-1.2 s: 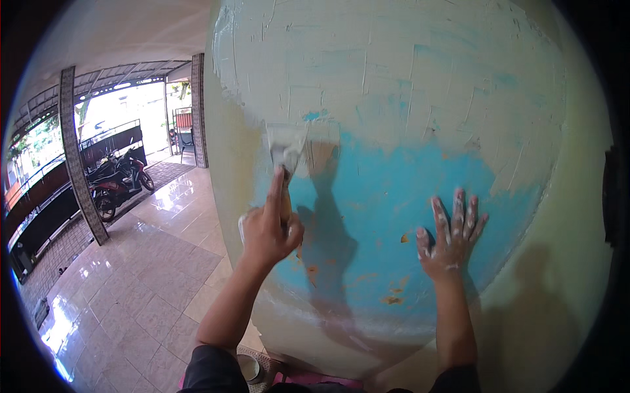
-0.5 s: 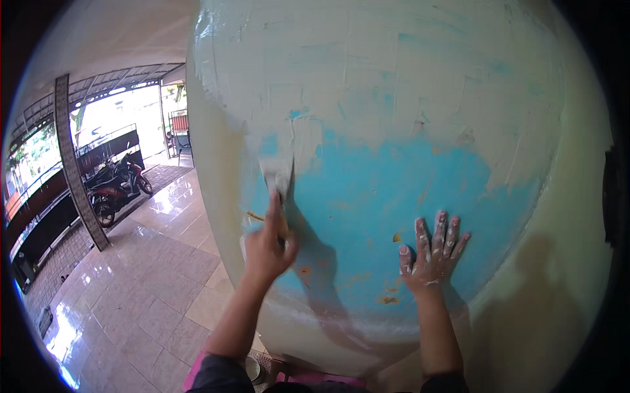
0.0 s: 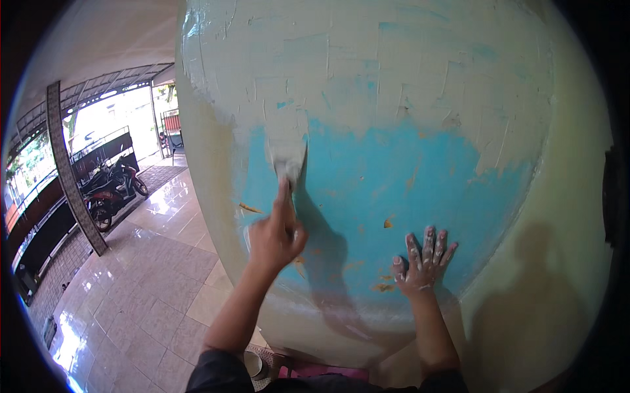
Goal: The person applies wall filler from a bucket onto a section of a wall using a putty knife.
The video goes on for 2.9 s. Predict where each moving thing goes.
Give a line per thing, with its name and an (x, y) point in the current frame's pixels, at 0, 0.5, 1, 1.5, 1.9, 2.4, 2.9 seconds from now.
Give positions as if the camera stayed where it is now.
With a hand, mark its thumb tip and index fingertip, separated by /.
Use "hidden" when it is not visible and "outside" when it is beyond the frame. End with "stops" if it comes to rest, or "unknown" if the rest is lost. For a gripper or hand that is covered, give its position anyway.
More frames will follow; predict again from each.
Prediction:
putty knife: (287, 177) (300, 165) (304, 167) (271, 165) (277, 133) (290, 125) (355, 218)
left hand: (292, 229)/(280, 180) (302, 217)/(292, 163) (305, 219)/(295, 168) (276, 216)/(260, 168) (282, 197)/(264, 143) (299, 187)/(284, 134) (354, 262)/(345, 220)
right hand: (399, 258)/(410, 233) (402, 260)/(407, 240) (411, 199)/(416, 173) (411, 207)/(417, 186) (410, 210)/(417, 189) (408, 226)/(414, 206) (375, 263)/(377, 238)

